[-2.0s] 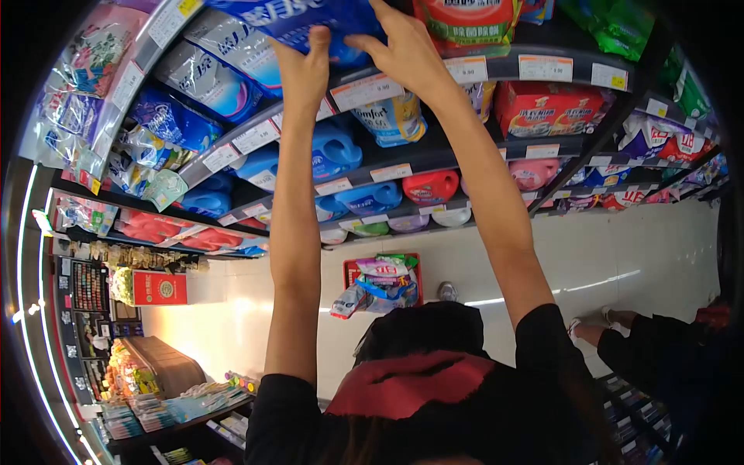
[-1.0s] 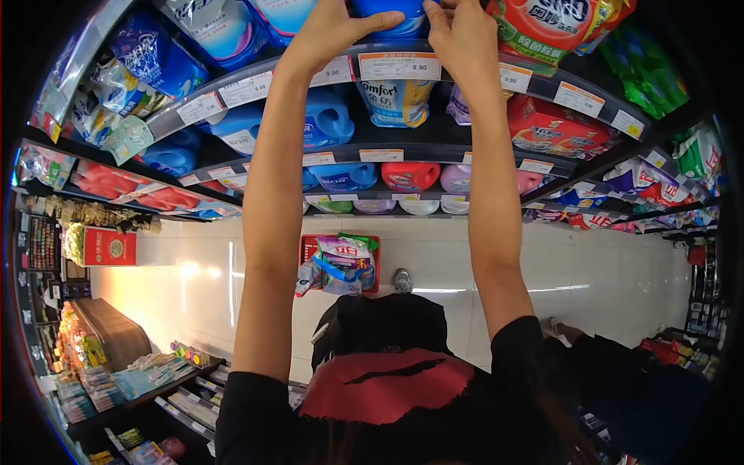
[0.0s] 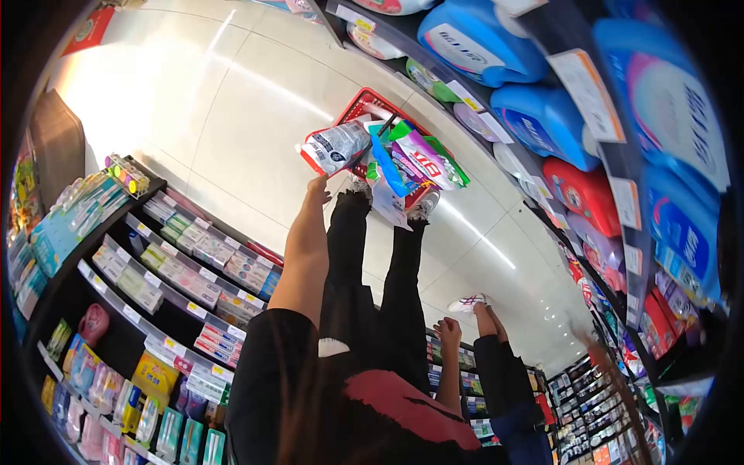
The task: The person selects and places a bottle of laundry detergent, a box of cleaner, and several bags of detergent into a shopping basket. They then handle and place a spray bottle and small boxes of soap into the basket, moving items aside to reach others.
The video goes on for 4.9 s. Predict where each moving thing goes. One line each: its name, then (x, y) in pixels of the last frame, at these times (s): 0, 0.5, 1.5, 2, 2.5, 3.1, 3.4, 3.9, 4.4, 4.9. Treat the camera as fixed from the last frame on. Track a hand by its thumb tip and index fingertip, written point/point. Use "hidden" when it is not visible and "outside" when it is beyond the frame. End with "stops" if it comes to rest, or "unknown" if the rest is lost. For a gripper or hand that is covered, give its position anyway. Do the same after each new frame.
red OMO pouch with blue label: (335, 148) (340, 132) (584, 348) (638, 428) (668, 430) hidden hidden hidden (679, 408) (679, 408)
left hand: (327, 172)/(324, 178) (342, 147)/(344, 158) (530, 376)/(532, 320) (607, 451)/(633, 432) (648, 450)/(666, 429) (666, 419)/(671, 417) (665, 419)/(668, 417) (649, 425)/(651, 424) (554, 362)/(558, 355) (386, 246)/(385, 246)
right hand: (442, 320)/(444, 317) (415, 280)/(418, 275) (607, 411)/(602, 393) (635, 450)/(640, 439) unknown

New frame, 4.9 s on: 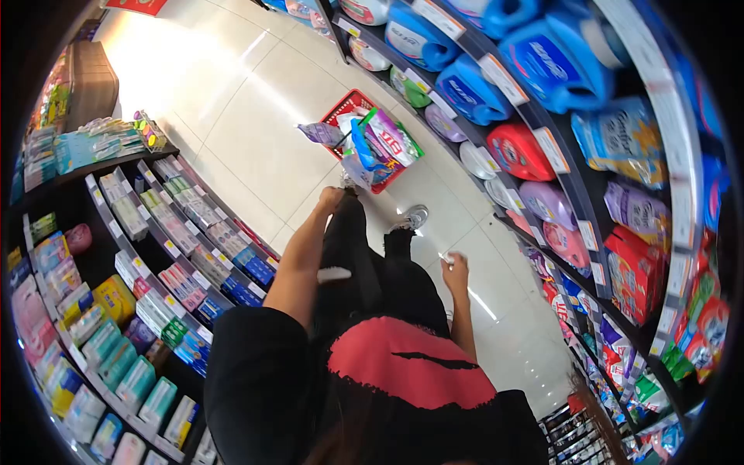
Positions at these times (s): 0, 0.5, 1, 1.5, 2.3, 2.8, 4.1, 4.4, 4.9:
purple and yellow Comfort pouch: (321, 134) (321, 134) (318, 120) (339, 117) (550, 262) (626, 239) hidden (629, 229) (629, 229)
left hand: (345, 192)/(345, 195) (317, 142)/(315, 155) (320, 125)/(321, 137) (348, 137)/(341, 161) (506, 269)/(516, 239) (594, 268)/(611, 233) unknown
right hand: (444, 260)/(451, 254) (396, 266)/(398, 268) (382, 235)/(385, 235) (345, 168)/(371, 137) (585, 299)/(575, 277) (644, 301)/(632, 285) unknown

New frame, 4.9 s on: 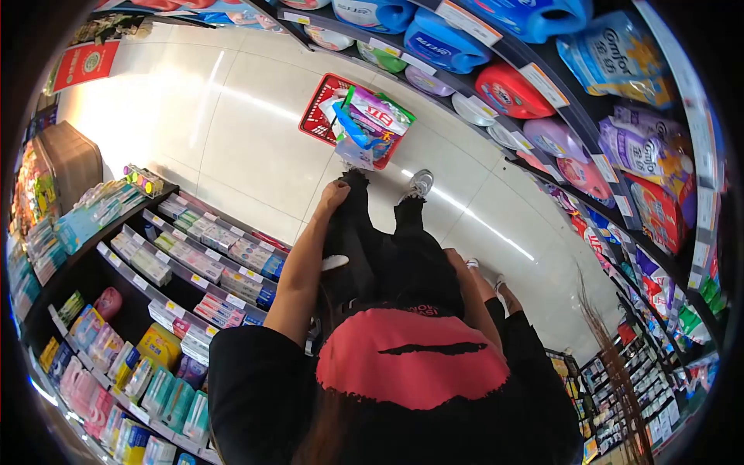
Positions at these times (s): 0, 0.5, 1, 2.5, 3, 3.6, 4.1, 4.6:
green Kispa detergent bag: (393, 108) (393, 108) (377, 117) (465, 147) (576, 214) (631, 302) (668, 366) (698, 339)
left hand: (347, 186)/(346, 186) (315, 190)/(317, 191) (298, 195)/(302, 195) (400, 115)/(411, 92) (585, 277)/(592, 254) (638, 366)/(653, 350) (661, 361)/(686, 358) (687, 339)/(701, 346)
right hand: (441, 250)/(438, 252) (404, 142)/(417, 138) (397, 123)/(402, 131) (595, 228)/(589, 223) (564, 276)/(587, 240) (608, 329)/(617, 306) (645, 369)/(648, 357) (684, 339)/(686, 325)

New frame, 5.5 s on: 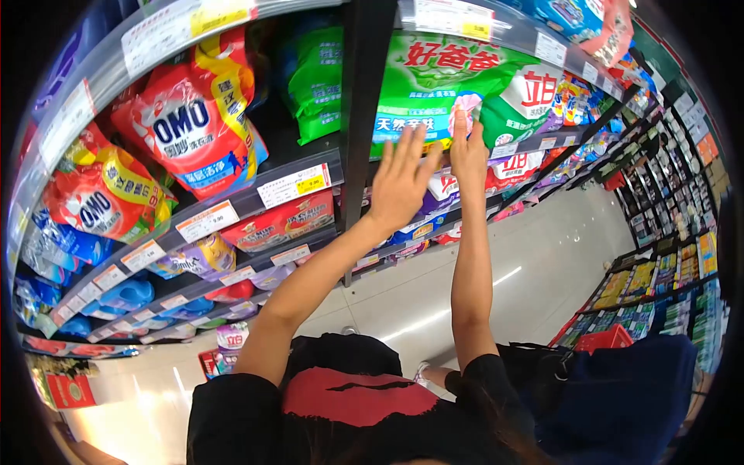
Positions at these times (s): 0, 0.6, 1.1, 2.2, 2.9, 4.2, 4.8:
green Kispa detergent bag: (436, 91) (269, 221) stops
purple and white Liby detergent bag: (232, 337) (232, 337) (232, 337) (234, 341) (226, 350) (274, 305) (339, 226)
left hand: (417, 174)/(439, 148) (286, 359)/(283, 350) (262, 395)/(265, 396) (225, 352)/(223, 352) (218, 361)/(218, 361) (242, 336)/(246, 340) (310, 308)/(310, 307)
right hand: (459, 114)/(468, 124) (487, 133)/(486, 136) (362, 334)/(370, 337) (371, 414)/(379, 416) (334, 399)/(343, 397) (306, 308)/(303, 307) (358, 232)/(356, 233)

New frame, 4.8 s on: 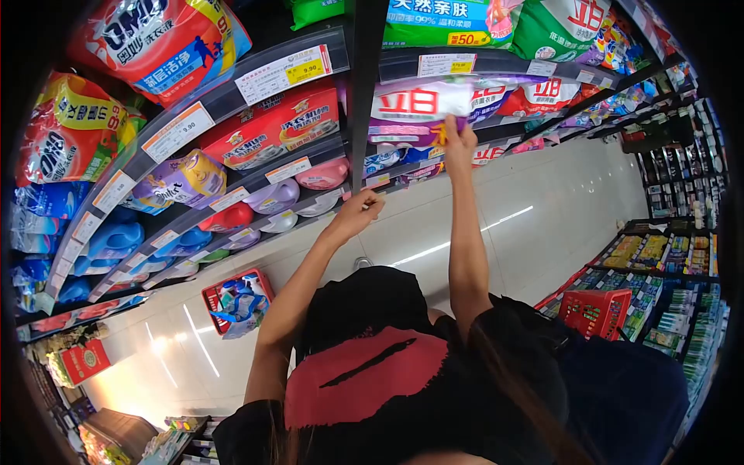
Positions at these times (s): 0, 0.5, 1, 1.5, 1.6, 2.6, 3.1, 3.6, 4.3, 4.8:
purple and white Liby detergent bag: (418, 113) (402, 110) (447, 92) stops
left hand: (383, 206)/(381, 206) (326, 250)/(327, 251) (307, 320)/(308, 322) (298, 342)/(300, 341) (287, 345)/(286, 345) (243, 318)/(244, 317) (238, 317)/(239, 315) (254, 348)/(247, 350) (259, 364)/(239, 366) (237, 362)/(221, 366)
right hand: (452, 117)/(445, 119) (407, 121)/(432, 116) (426, 148)/(437, 143) (383, 275)/(386, 276) (376, 278)/(379, 279) (360, 326)/(362, 327) (356, 327)/(357, 328) (330, 317)/(333, 318) (225, 321)/(226, 323) (232, 324)/(236, 322)

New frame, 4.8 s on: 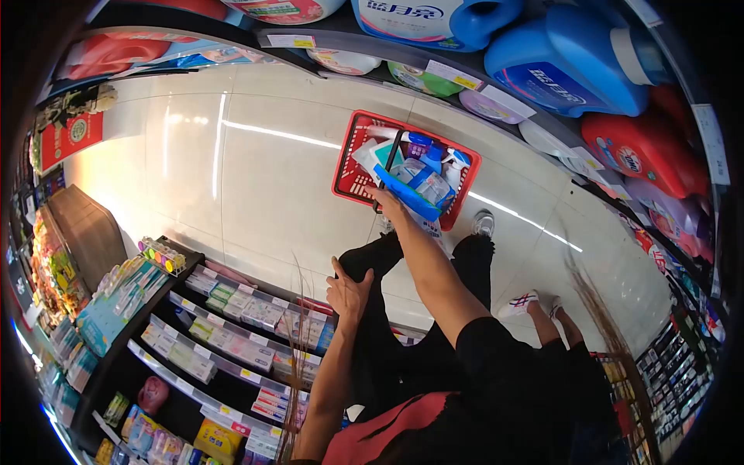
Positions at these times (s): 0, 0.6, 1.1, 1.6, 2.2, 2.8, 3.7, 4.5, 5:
red shopping basket: (406, 170) (419, 177) (498, 200) (569, 233) (596, 249) (594, 247) (619, 272) (634, 288) (642, 290)
light blue and silver refill pouch: (413, 189) (457, 199) (524, 215) (586, 253) (601, 263) (592, 257) (623, 281) (635, 299) (638, 294)
left hand: (371, 274)/(331, 260) (399, 289)/(363, 271) (438, 300)/(409, 281) (489, 282)/(475, 252) (588, 300)/(599, 271) (613, 269)/(623, 243) (633, 300)/(643, 280) (653, 304)/(660, 293) (649, 316)/(656, 303)
right hand: (367, 187)/(370, 186) (430, 200)/(434, 206) (515, 223)/(510, 224) (581, 256)/(578, 259) (580, 260)/(577, 258) (585, 240)/(580, 239) (612, 275)/(610, 271) (631, 290)/(629, 288) (638, 295)/(637, 292)

